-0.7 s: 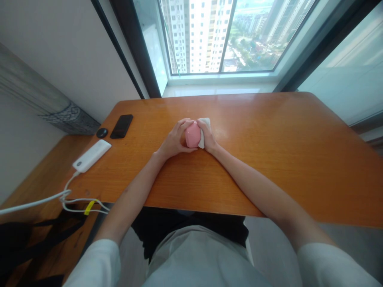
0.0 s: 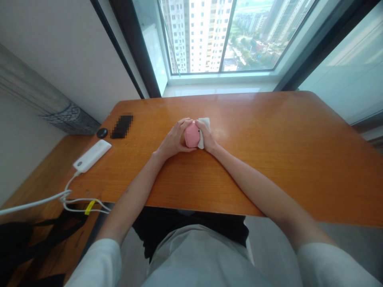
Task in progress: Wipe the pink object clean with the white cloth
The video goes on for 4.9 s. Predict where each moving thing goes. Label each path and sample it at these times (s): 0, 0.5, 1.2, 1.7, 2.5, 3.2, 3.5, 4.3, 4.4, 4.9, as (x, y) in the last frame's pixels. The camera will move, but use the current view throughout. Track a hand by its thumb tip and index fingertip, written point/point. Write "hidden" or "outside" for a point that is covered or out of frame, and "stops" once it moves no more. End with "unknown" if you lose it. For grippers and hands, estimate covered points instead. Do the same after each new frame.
left hand: (196, 150)/(191, 121) (194, 143)/(187, 119) (193, 140)/(189, 122) (197, 144)/(190, 122) (192, 139)/(189, 124) (194, 140)/(190, 122) (195, 149)/(188, 118) (196, 150)/(192, 122) stops

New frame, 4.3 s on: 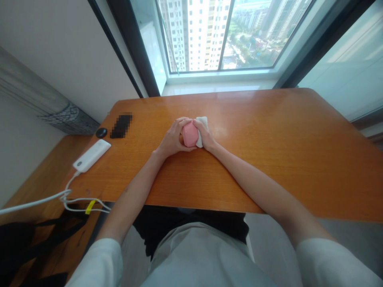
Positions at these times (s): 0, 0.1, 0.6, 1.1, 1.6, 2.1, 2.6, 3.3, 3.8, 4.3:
left hand: (196, 148)/(191, 121) (196, 149)/(191, 121) (197, 149)/(190, 121) (197, 148)/(190, 120) (192, 139)/(188, 122) (194, 153)/(191, 120) (192, 136)/(189, 121) (196, 151)/(190, 119) (194, 151)/(185, 115) (195, 147)/(188, 118)

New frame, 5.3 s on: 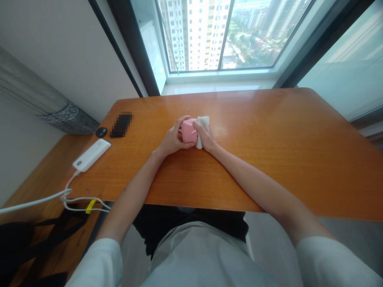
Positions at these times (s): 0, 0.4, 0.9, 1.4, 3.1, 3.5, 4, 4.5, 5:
left hand: (196, 145)/(189, 119) (191, 141)/(186, 115) (195, 151)/(189, 117) (191, 146)/(192, 118) (198, 150)/(189, 119) (198, 150)/(188, 119) (196, 140)/(186, 123) (194, 138)/(185, 125) (193, 152)/(188, 118)
right hand: (192, 120)/(193, 130) (190, 122)/(193, 131) (194, 117)/(197, 127) (196, 114)/(198, 121) (199, 109)/(198, 122) unknown

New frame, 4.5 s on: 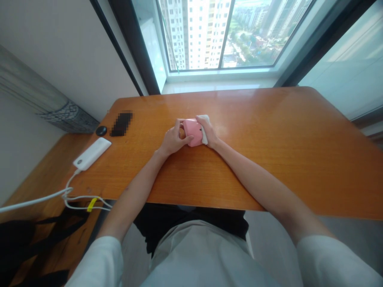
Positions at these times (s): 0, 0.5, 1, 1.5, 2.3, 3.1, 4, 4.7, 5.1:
left hand: (195, 137)/(186, 124) (194, 151)/(189, 116) (195, 148)/(190, 119) (194, 148)/(190, 118) (197, 147)/(191, 117) (195, 137)/(187, 121) (196, 136)/(187, 122) (194, 151)/(191, 117) (193, 148)/(191, 118)

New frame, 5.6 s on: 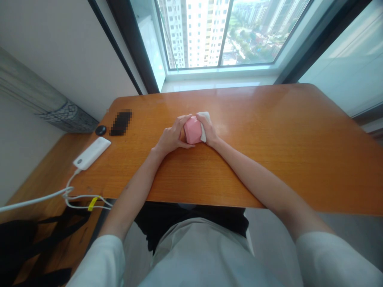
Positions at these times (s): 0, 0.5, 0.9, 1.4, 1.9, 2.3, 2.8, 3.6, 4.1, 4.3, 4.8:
left hand: (194, 147)/(190, 116) (195, 147)/(190, 116) (198, 143)/(190, 116) (196, 140)/(187, 115) (197, 146)/(189, 116) (196, 143)/(187, 113) (193, 136)/(189, 120) (189, 137)/(189, 119) (196, 143)/(190, 116) (193, 138)/(187, 116) (189, 133)/(189, 118)
right hand: (196, 110)/(196, 121) (197, 111)/(198, 121) (196, 111)/(198, 123) (194, 113)/(198, 124) (195, 113)/(196, 124) (193, 116)/(196, 126) (190, 117)/(193, 129) (189, 119)/(191, 128) (195, 112)/(193, 124) (191, 115)/(192, 126) (191, 115)/(190, 125)

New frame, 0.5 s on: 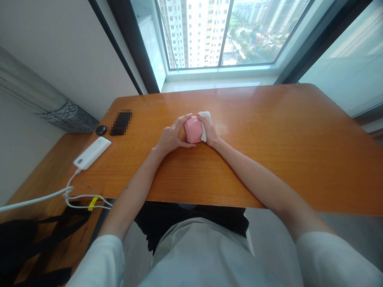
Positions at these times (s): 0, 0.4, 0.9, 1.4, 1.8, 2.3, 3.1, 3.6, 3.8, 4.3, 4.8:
left hand: (195, 147)/(190, 116) (199, 143)/(190, 116) (196, 140)/(188, 115) (197, 146)/(189, 116) (196, 143)/(188, 113) (194, 136)/(189, 120) (190, 137)/(190, 119) (196, 143)/(190, 116) (193, 138)/(187, 115) (189, 133)/(189, 118) (197, 147)/(191, 117)
right hand: (197, 111)/(198, 121) (197, 111)/(198, 123) (194, 113)/(198, 124) (195, 113)/(197, 124) (193, 115)/(196, 126) (190, 117)/(193, 129) (189, 119)/(191, 128) (195, 112)/(193, 124) (191, 115)/(192, 126) (191, 115)/(190, 125) (195, 111)/(195, 123)

